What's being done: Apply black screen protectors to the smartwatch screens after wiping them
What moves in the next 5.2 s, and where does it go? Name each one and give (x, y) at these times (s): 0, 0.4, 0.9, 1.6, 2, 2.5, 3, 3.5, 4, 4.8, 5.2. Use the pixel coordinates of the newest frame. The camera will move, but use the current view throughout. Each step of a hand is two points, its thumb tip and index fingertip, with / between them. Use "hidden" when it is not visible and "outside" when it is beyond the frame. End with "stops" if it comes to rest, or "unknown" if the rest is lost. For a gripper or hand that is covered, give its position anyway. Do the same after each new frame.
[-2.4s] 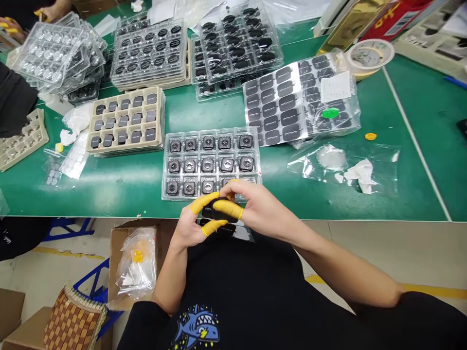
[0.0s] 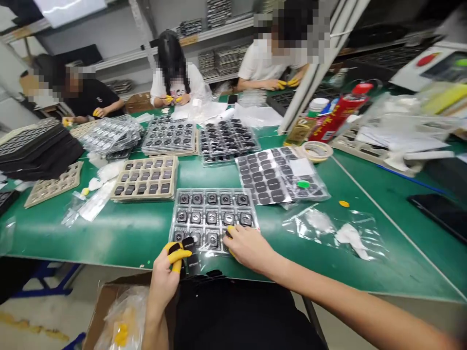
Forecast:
black square smartwatch: (228, 238) (231, 234) (205, 270) (209, 281) (211, 280) (189, 273) (194, 259) (203, 251) (209, 249) (204, 257) (202, 256)
clear sheet of black screen protectors: (198, 261) (203, 267) (200, 261) (207, 263) (207, 261) (207, 263) (215, 255) (220, 254) (225, 254) (217, 265) (214, 239)
small white wiping cloth: (352, 239) (352, 239) (352, 239) (352, 239) (352, 239) (352, 239) (357, 235) (351, 234) (248, 253) (203, 250) (201, 254)
left hand: (177, 255)/(188, 253) (181, 259)/(189, 247) (217, 288)/(205, 250) (221, 302)/(211, 265) (218, 292)/(209, 261) (186, 279)/(180, 252) (196, 272)/(183, 244) (207, 272)/(200, 238) (214, 269)/(206, 236) (215, 276)/(210, 244) (213, 274)/(208, 245)
right hand: (233, 243)/(229, 243) (231, 234)/(226, 227) (203, 266)/(203, 258) (204, 280)/(215, 274) (206, 271)/(213, 274) (313, 221)/(317, 227) (354, 233)/(362, 225) (337, 225)/(353, 228) (254, 265)/(242, 251) (216, 256)/(197, 253) (216, 260)/(197, 257)

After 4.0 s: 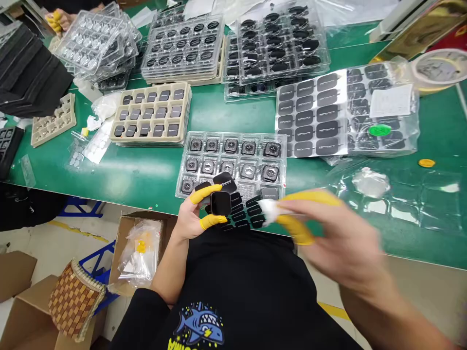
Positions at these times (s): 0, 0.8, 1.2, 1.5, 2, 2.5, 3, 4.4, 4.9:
black square smartwatch: (220, 203) (215, 210) (212, 209) (214, 206) (212, 207) (206, 208) (212, 214) (204, 211) (206, 211)
clear sheet of black screen protectors: (239, 208) (227, 218) (227, 191) (230, 193) (228, 195) (220, 210) (226, 224) (222, 210) (219, 194)
small white wiping cloth: (269, 210) (212, 202) (209, 206) (213, 216) (210, 216) (243, 202) (214, 203) (238, 196) (199, 219)
left hand: (224, 223)/(218, 188) (224, 227)/(221, 197) (221, 226)/(219, 197) (217, 222)/(216, 195) (215, 220)/(214, 195) (211, 224)/(205, 194) (217, 234)/(213, 196) (209, 231)/(204, 195) (213, 229)/(209, 196)
right hand: (274, 223)/(263, 209) (227, 209)/(207, 206) (228, 214)/(206, 209) (225, 219)/(208, 218) (223, 221)/(210, 219) (250, 203)/(233, 197) (226, 210)/(212, 204) (255, 200)/(228, 202) (219, 221)/(205, 226)

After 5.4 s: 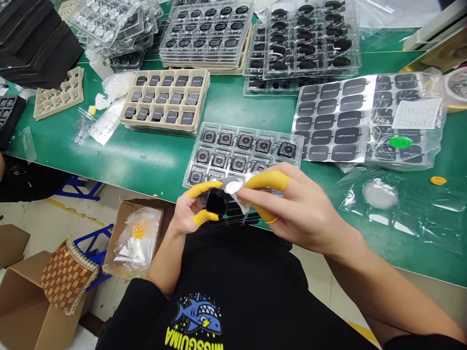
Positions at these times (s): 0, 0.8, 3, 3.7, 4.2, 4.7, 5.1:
black square smartwatch: (217, 202) (216, 200) (223, 212) (238, 221) (234, 217) (234, 217) (231, 212)
clear sheet of black screen protectors: (235, 207) (234, 196) (247, 207) (258, 220) (256, 223) (256, 225) (252, 222)
small white wiping cloth: (236, 192) (251, 209) outside stops
black screen protector: hidden hidden (237, 189) (247, 193) (248, 196) (248, 199) (245, 194)
left hand: (217, 221)/(217, 185) (215, 223)/(215, 185) (221, 233)/(221, 194) (240, 239)/(239, 204) (236, 238)/(236, 197) (231, 240)/(234, 198) (232, 234)/(231, 196)
right hand: (253, 193)/(234, 197) (273, 213)/(248, 218) (424, 186)/(430, 185) (253, 199)/(256, 187) (251, 201)/(251, 197) (253, 207)/(248, 203) (249, 205)/(248, 196)

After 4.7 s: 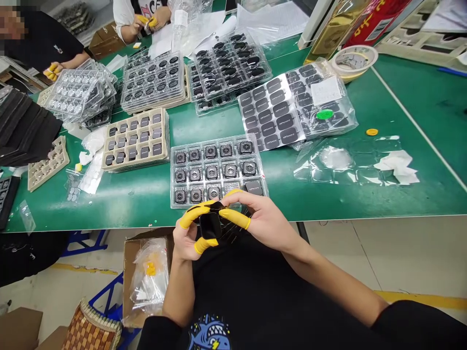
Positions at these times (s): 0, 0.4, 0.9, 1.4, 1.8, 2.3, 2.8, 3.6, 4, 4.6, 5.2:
black square smartwatch: (210, 226) (207, 222) (213, 224) (210, 223) (212, 226) (211, 227) (218, 225) (206, 233) (210, 212) stops
clear sheet of black screen protectors: (228, 227) (225, 226) (228, 227) (227, 227) (227, 225) (227, 222) (231, 219) (224, 234) (232, 213) (230, 223) (228, 222)
black screen protector: (215, 206) (212, 203) (212, 203) (212, 203) (213, 203) (214, 204) (218, 203) (230, 222) (254, 205) (210, 212) (210, 212)
left hand: (214, 248)/(206, 209) (213, 242)/(202, 208) (222, 240)/(206, 209) (219, 243)/(204, 210) (223, 244)/(208, 212) (219, 245)/(208, 211) (227, 245)/(210, 206) (206, 255)/(205, 214) (216, 230)/(204, 197) (219, 227)/(207, 198) (219, 227)/(208, 198)
right hand: (219, 212)/(217, 210) (218, 211)/(215, 204) (225, 205)/(213, 199) (219, 206)/(213, 202) (213, 203)/(218, 201) (212, 197)/(222, 200) (225, 195)/(218, 197) (241, 217)/(239, 221) (262, 200)/(262, 202) (206, 207)/(219, 205) (203, 205)/(216, 205)

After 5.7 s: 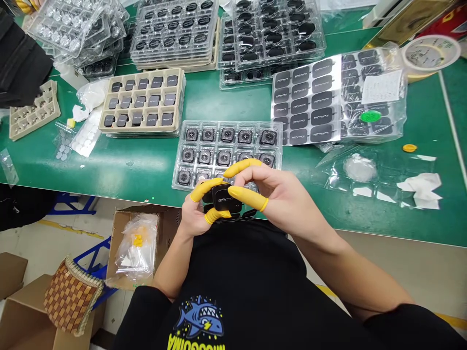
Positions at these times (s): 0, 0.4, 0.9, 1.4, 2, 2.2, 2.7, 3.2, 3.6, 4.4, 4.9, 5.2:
black square smartwatch: (221, 198) (221, 198) (221, 196) (228, 205) (226, 198) (243, 176) (241, 181) hidden hidden (243, 179) stops
black square smartwatch: (221, 179) (221, 179) (221, 179) (221, 179) (221, 179) (221, 179) (221, 179) (221, 179) (223, 176) (202, 195) (218, 209) (215, 213)
clear sheet of black screen protectors: (243, 212) (241, 213) (235, 212) (235, 220) (232, 223) (228, 220) (195, 213) (197, 210) (194, 209) (210, 224) (217, 230) (214, 232)
black screen protector: (227, 198) (225, 197) (221, 196) (228, 205) (226, 198) (244, 175) (241, 181) hidden hidden (243, 179) stops
left hand: (229, 217)/(220, 183) (226, 216)/(219, 183) (224, 214)/(213, 184) (231, 223)/(225, 191) (227, 213)/(222, 186) (221, 208)/(216, 186) (180, 202)/(175, 198) (182, 201)/(179, 196) (178, 197)/(180, 193) (198, 204)/(200, 194) (218, 226)/(209, 196) (220, 228)/(209, 201)
right hand: (224, 191)/(234, 194) (222, 191)/(232, 193) (224, 191)/(229, 186) (226, 191)/(226, 194) (222, 199)/(217, 193) (237, 175)/(237, 176) (238, 173)/(240, 174) (224, 178)/(220, 174) (223, 175)/(217, 170) (205, 201)/(206, 192) (216, 204)/(219, 201) (217, 204)/(220, 206)

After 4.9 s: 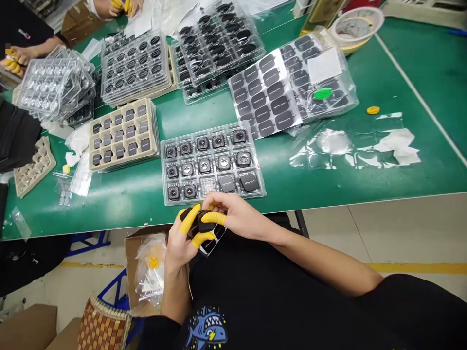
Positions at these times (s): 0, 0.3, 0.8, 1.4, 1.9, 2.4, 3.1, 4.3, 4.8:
black square smartwatch: (205, 221) (204, 224) (199, 226) (189, 226) (213, 216) (207, 218) (206, 217) (195, 220) (203, 220)
clear sheet of black screen protectors: (210, 240) (208, 243) (218, 225) (214, 221) (202, 216) (218, 231) (220, 233) (210, 221) (214, 228)
small white wiping cloth: (398, 145) (398, 145) (398, 145) (395, 134) (219, 220) (205, 218) (202, 213) (218, 221) (199, 213)
left hand: (211, 236)/(197, 209) (213, 238)/(199, 213) (205, 233)/(189, 213) (193, 239)/(180, 213) (221, 237)/(208, 203) (215, 238)/(203, 206) (213, 240)/(203, 208) (201, 238)/(192, 206) (206, 240)/(198, 206)
right hand: (198, 218)/(204, 213) (201, 217)/(206, 217) (286, 166)/(292, 170) (392, 133)/(395, 129) (222, 216)/(218, 221) (215, 220)/(197, 223) (211, 214)/(195, 216) (223, 215)/(211, 226) (204, 209)/(198, 214)

